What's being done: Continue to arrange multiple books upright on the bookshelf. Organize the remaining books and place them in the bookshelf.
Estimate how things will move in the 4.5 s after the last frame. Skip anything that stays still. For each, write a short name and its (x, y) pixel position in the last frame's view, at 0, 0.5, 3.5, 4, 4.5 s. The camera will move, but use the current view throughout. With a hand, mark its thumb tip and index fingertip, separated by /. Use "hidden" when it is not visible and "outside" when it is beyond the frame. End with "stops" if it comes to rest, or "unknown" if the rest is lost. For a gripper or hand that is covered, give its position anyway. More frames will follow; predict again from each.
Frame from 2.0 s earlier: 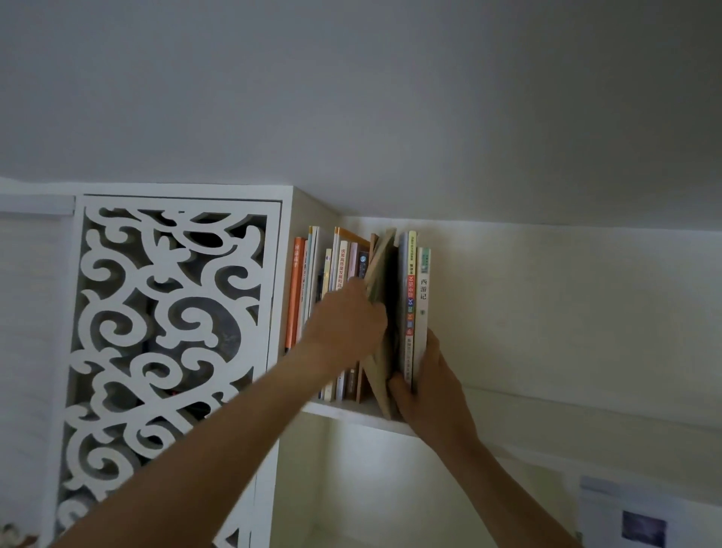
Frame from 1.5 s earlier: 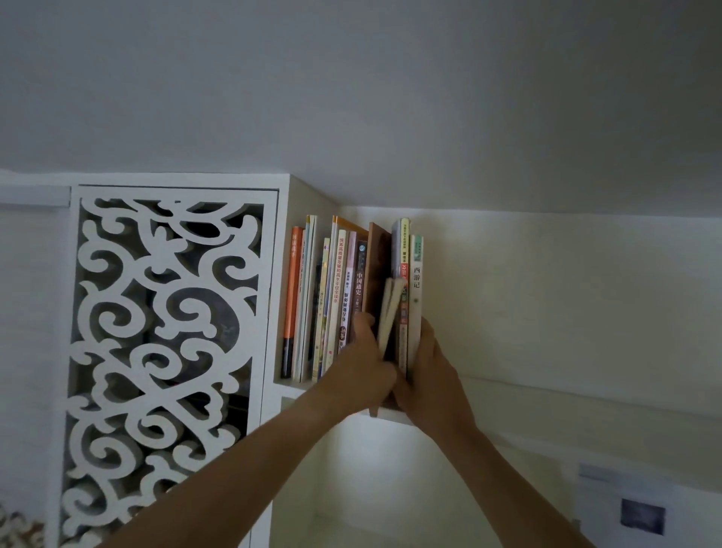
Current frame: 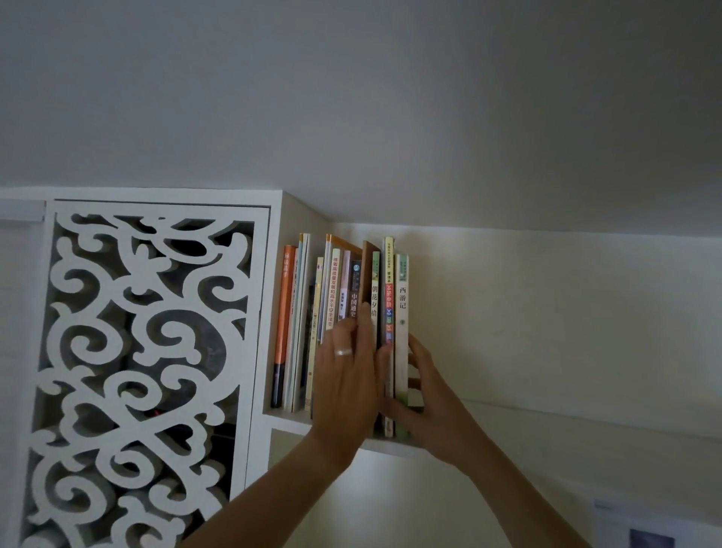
yellow Chinese study book: (389, 333) (359, 329) (359, 345) (181, 332) (95, 312)
thin green-spined paperback: (376, 316) (362, 310) stops
white and green paperback: (402, 339) (392, 342) hidden (384, 326) (381, 327)
left hand: (381, 341)/(367, 312) (384, 347)/(373, 331) (308, 288)/(301, 277) (181, 283)/(178, 288) (141, 276)/(137, 282)
right hand: (373, 398)/(399, 328) (385, 381)/(400, 327) (381, 382)/(384, 388) (308, 371)/(393, 326) (285, 362)/(380, 317)

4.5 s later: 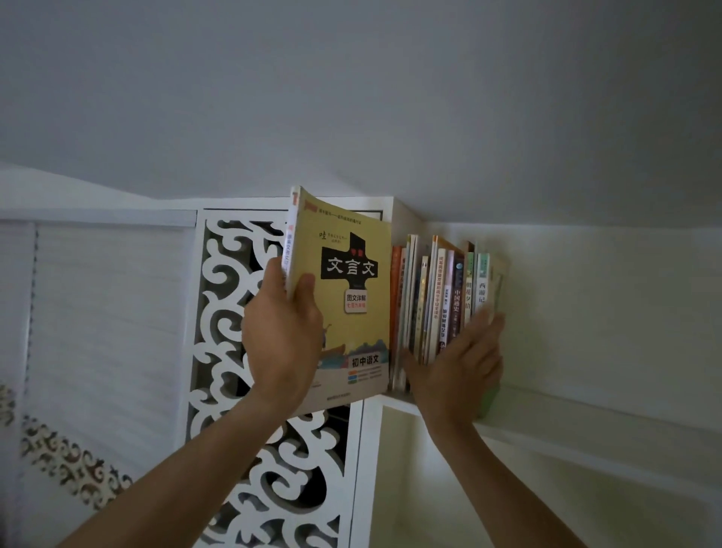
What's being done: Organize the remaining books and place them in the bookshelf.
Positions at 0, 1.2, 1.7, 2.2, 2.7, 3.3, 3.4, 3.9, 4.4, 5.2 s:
yellow Chinese study book: (342, 301) (357, 306) (349, 302) (338, 307) (351, 302) (351, 302) (356, 299) (402, 314) (399, 309) (408, 292)
thin green-spined paperback: (468, 299) (472, 301) (473, 289) (470, 286) (475, 282) (479, 283) (489, 283) (508, 282) (505, 286) (500, 292)
orange and pale pink pair of books: (396, 311) (396, 311) (396, 311) (399, 309) (406, 311) (413, 316) (422, 319) (434, 320) (446, 321) (429, 308)
cream paperback: (421, 311) (421, 312) (423, 311) (421, 308) (426, 310) hidden hidden hidden hidden (462, 324)
white and green paperback: (487, 322) (488, 334) (490, 333) (487, 330) (497, 330) (501, 332) (508, 335) (528, 337) (527, 335) (521, 317)
left hand: (303, 272)/(299, 277) (320, 279)/(312, 283) (316, 276)/(307, 279) (303, 283)/(296, 285) (319, 277)/(312, 277) (318, 276)/(314, 279) (322, 274)/(317, 279) (357, 277)/(354, 277) (377, 288)/(372, 293) (429, 315)/(421, 288)
right hand: (396, 349)/(486, 312) (393, 338)/(461, 296) (385, 336)/(456, 286) (387, 331)/(447, 286) (383, 341)/(453, 286) (386, 335)/(451, 287) (396, 339)/(460, 288) (449, 328)/(478, 289) (418, 345)/(473, 290) (439, 370)/(507, 304)

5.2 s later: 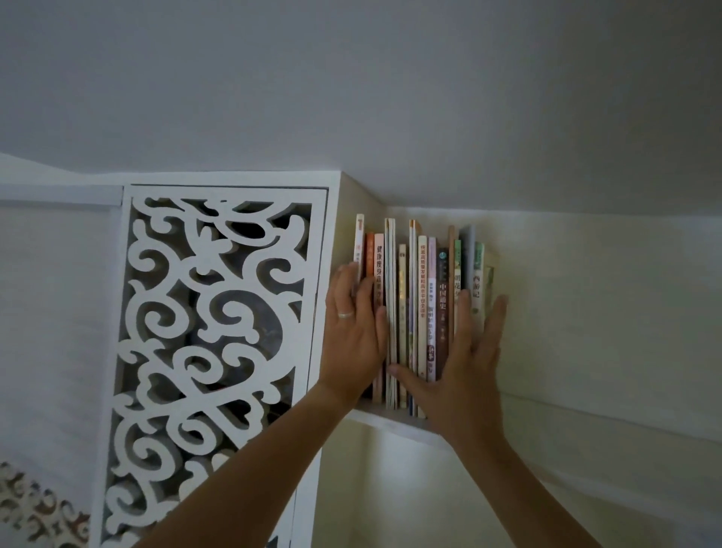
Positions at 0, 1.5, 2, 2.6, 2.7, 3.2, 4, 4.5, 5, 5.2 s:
yellow Chinese study book: (359, 282) hidden (341, 308) stops
thin green-spined paperback: (457, 282) (445, 304) (491, 309) (539, 310) (534, 308) (508, 312) (464, 306) (468, 309) (461, 318) (467, 320)
orange and pale pink pair of books: (375, 299) (356, 298) (443, 281) (479, 299) (461, 307) (465, 311) (451, 280) (451, 280) (448, 309) (454, 313)
cream paperback: (403, 322) (403, 322) (403, 322) (403, 322) (403, 322) (403, 322) (403, 322) (403, 322) (403, 322) (387, 296)
white and green paperback: (479, 311) (487, 320) (549, 322) (629, 324) (619, 320) (583, 321) (564, 317) (516, 317) (495, 318) (497, 316)
brown notebook: (451, 294) (439, 304) (464, 315) (512, 318) (510, 316) (486, 306) (455, 300) (456, 291) (455, 318) (461, 317)
thin lavender magazine: (469, 277) (454, 302) (506, 303) (563, 308) (556, 305) (531, 307) (509, 293) (488, 301) (477, 315) (482, 314)
left hand: (380, 308)/(371, 277) (373, 327)/(345, 294) (436, 326)/(401, 276) (468, 323)/(434, 289) (456, 330)/(422, 304) (474, 336)/(428, 296) (467, 328)/(457, 303) (469, 320)/(445, 286) (410, 326)/(382, 295) (416, 327)/(395, 288)
right hand: (388, 371)/(465, 296) (434, 338)/(463, 294) (473, 364)/(505, 328) (497, 358)/(543, 337) (494, 361)/(541, 335) (494, 349)/(507, 348) (498, 352)/(503, 363) (477, 355)/(477, 322) (431, 401)/(468, 329) (427, 406)/(474, 329)

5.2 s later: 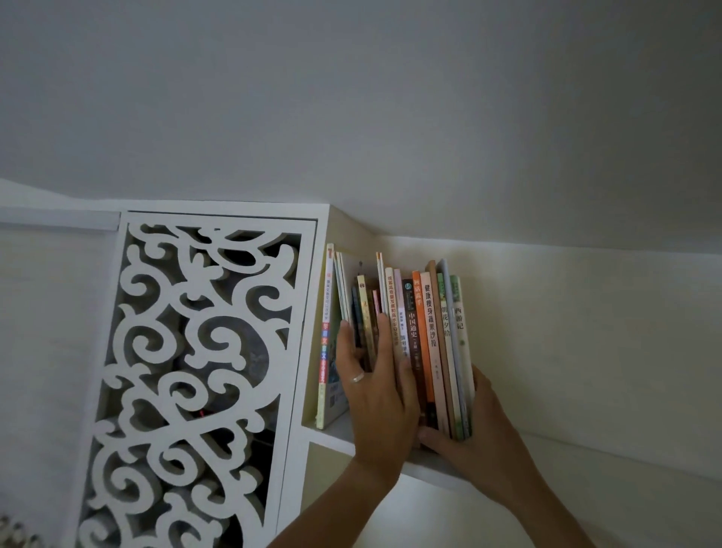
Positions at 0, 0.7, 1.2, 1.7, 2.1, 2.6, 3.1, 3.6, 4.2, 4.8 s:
thin green-spined paperback: (448, 350) (480, 346) (481, 347) (451, 349) (443, 340) (443, 340) (443, 340) (443, 340) (498, 346) (493, 347)
orange and pale pink pair of books: (428, 347) (455, 350) (460, 352) (429, 358) (431, 345) (431, 345) (431, 345) (431, 345) (476, 351) (464, 354)
blue and green pair of small books: hidden (363, 312) (378, 329) (366, 329) (406, 326) (509, 313) (465, 350) (463, 360) (517, 352) (515, 353)
cream paperback: (367, 328) (377, 344) (377, 344) (377, 344) (377, 344) (377, 344) (377, 344) (377, 344) (403, 325) (370, 316)
white and green paperback: (464, 353) (488, 347) (495, 349) (465, 355) (455, 356) (482, 346) (482, 346) (482, 346) (509, 351) (497, 352)
brown notebook: (441, 348) (472, 344) (474, 345) (443, 348) (441, 342) (441, 342) (441, 342) (441, 342) (490, 346) (482, 348)
thin lavender magazine: (456, 348) (482, 341) (488, 342) (456, 346) (457, 338) (457, 338) (457, 338) (457, 338) (504, 346) (497, 346)
left hand: (399, 356)/(379, 318) (381, 338)/(368, 310) (388, 362)/(367, 338) (384, 362)/(374, 354) (423, 370)/(409, 356) (512, 355)/(503, 341) (435, 358)/(426, 348) (406, 367)/(365, 336) (428, 351)/(426, 328) (407, 357)/(373, 325)
right hand: (409, 437)/(457, 358) (418, 407)/(486, 361) (418, 407)/(478, 373) (406, 406)/(466, 365) (435, 375)/(448, 354) (499, 381)/(511, 359) (460, 388)/(454, 377) (476, 382)/(462, 372) (435, 397)/(500, 371) (437, 398)/(496, 375)

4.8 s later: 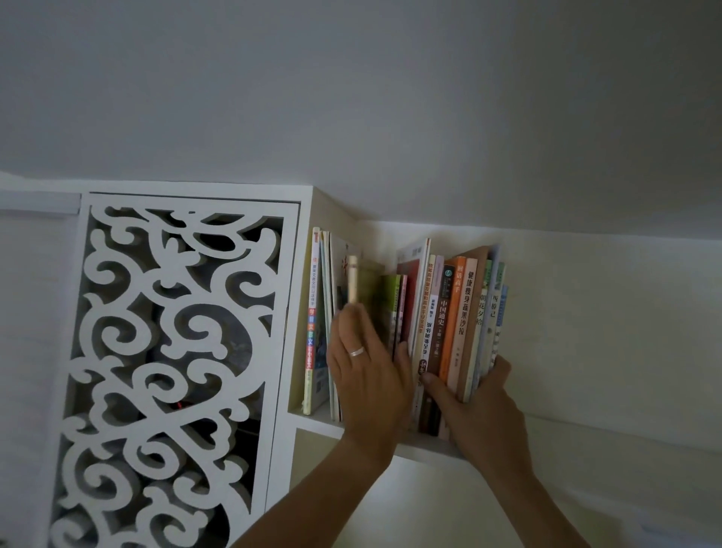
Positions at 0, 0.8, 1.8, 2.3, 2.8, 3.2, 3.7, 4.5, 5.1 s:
thin green-spined paperback: (481, 328) (459, 329) (430, 310) (414, 299) (414, 299) (414, 299) (414, 299) (414, 299) (423, 328)
orange and pale pink pair of books: (458, 333) (437, 335) (389, 295) (389, 295) (389, 295) (389, 295) (389, 295) (389, 295) (403, 328)
blue and green pair of small books: (498, 333) (477, 335) hidden hidden hidden (446, 353) (446, 353) (448, 350) (451, 344)
green and pink pair of small books: (397, 316) (381, 317) (419, 297) (442, 324) (453, 350) (456, 357) (455, 349) (458, 350) (460, 344)
cream paperback: (358, 299) (343, 338) stops
white and green paperback: (492, 330) (474, 332) (455, 321) (445, 316) (445, 316) (445, 316) (445, 316) (437, 332) (438, 334)
brown notebook: (473, 328) (453, 329) hidden hidden hidden (402, 289) (402, 289) (402, 289) (417, 328)
thin lavender magazine: (486, 325) (465, 326) (433, 303) (418, 292) (418, 292) (418, 292) (418, 292) (418, 292) (430, 331)
left hand: (394, 340)/(359, 310) (385, 333)/(378, 325) (425, 343)/(410, 311) (462, 343)/(444, 326) (448, 349)/(426, 316) (442, 351)/(414, 326) (443, 352)/(411, 310) (428, 355)/(419, 315) (405, 352)/(364, 316)
right hand: (423, 379)/(479, 355) (410, 392)/(463, 345) (448, 363)/(464, 337) (478, 399)/(460, 368) (467, 393)/(452, 364) (458, 395)/(449, 368) (457, 366)/(460, 371) (437, 380)/(451, 378) (403, 416)/(450, 362)

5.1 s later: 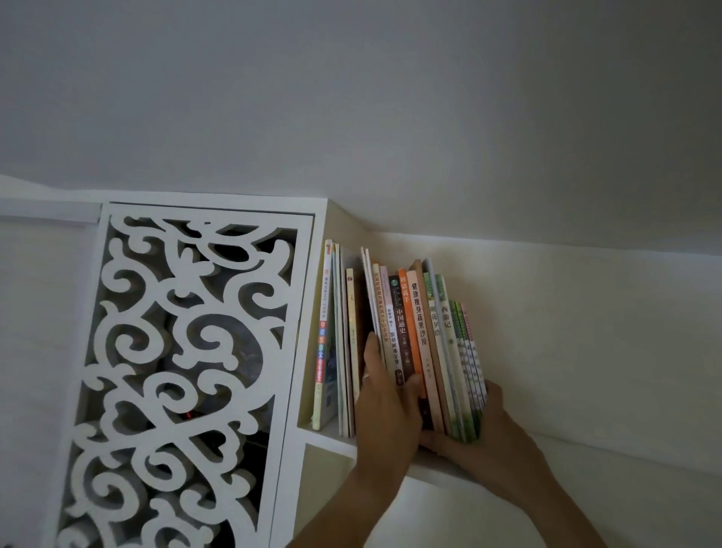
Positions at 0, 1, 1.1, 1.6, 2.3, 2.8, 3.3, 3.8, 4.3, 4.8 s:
blue and green pair of small books: (466, 362) (457, 360) (457, 360) (457, 360) (457, 360) (457, 360) (496, 341) (521, 346) (561, 357) (524, 352)
green and pink pair of small books: (475, 362) (467, 360) (467, 360) (467, 360) (467, 360) (467, 360) (503, 344) (528, 346) (569, 356) (532, 352)
cream paperback: (353, 345) (352, 363) (352, 363) (351, 320) (354, 351) (412, 350) (428, 354) (520, 342) (443, 342) (441, 352)
white and green paperback: (453, 353) (445, 354) (445, 354) (445, 354) (445, 354) (445, 354) (479, 348) (510, 333) (524, 356) (497, 358)
left hand: (418, 369)/(376, 330) (358, 292)/(345, 255) (355, 292)/(347, 260) (363, 342)/(359, 337) (361, 360)/(334, 289) (423, 371)/(395, 287) (429, 368)/(416, 298) (524, 368)/(490, 290) (451, 342)/(422, 293) (455, 363)/(417, 312)
right hand: (416, 435)/(464, 379) (408, 417)/(469, 399) (409, 417)/(470, 398) (407, 425)/(469, 399) (409, 416)/(468, 384) (455, 392)/(476, 381) (481, 398)/(518, 353) (508, 383)/(536, 379) (516, 382)/(561, 386) (492, 388)/(538, 385)

